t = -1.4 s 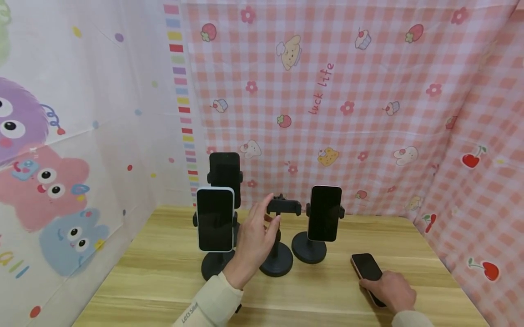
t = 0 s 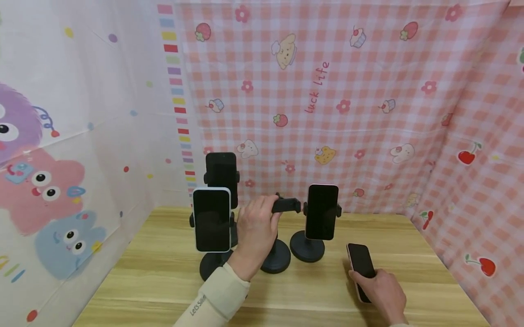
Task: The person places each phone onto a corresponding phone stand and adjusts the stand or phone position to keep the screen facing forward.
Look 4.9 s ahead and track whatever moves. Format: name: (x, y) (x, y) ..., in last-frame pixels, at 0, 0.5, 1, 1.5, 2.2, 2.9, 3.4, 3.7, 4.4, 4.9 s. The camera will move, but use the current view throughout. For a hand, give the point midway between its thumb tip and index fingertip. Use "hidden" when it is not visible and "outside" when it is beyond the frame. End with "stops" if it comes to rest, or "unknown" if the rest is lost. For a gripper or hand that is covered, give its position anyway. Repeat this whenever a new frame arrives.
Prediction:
pink-edged smartphone: (363, 272) (362, 271) (359, 265) (353, 259) (333, 248) (310, 234) (292, 226) (289, 222) (290, 216) (289, 216)
right hand: (355, 271) (355, 266) (351, 260) (347, 253) (327, 241) (305, 231) (288, 223) (286, 218) stops

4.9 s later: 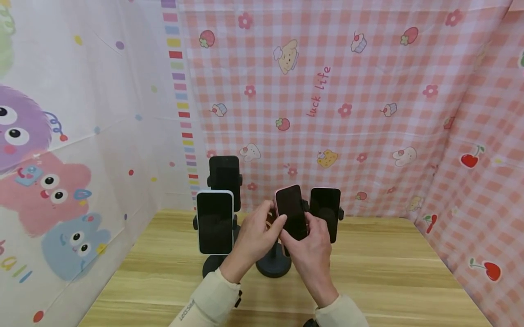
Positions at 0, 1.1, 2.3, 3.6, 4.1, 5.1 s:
pink-edged smartphone: (292, 218) (291, 217) (284, 216) (281, 217) stops
left hand: (281, 212) (278, 209) (274, 200) (270, 201) stops
right hand: (288, 218) (287, 216) (295, 199) (289, 204) stops

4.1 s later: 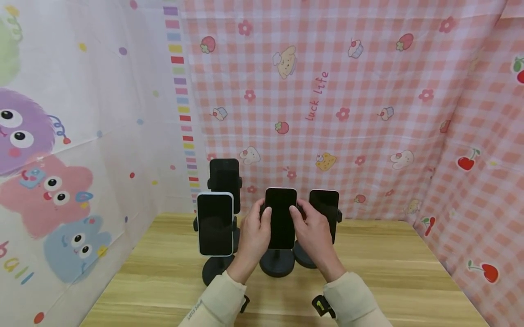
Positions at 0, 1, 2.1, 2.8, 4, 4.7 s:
left hand: (269, 201) (267, 201) (266, 201) (267, 200) (262, 214) unknown

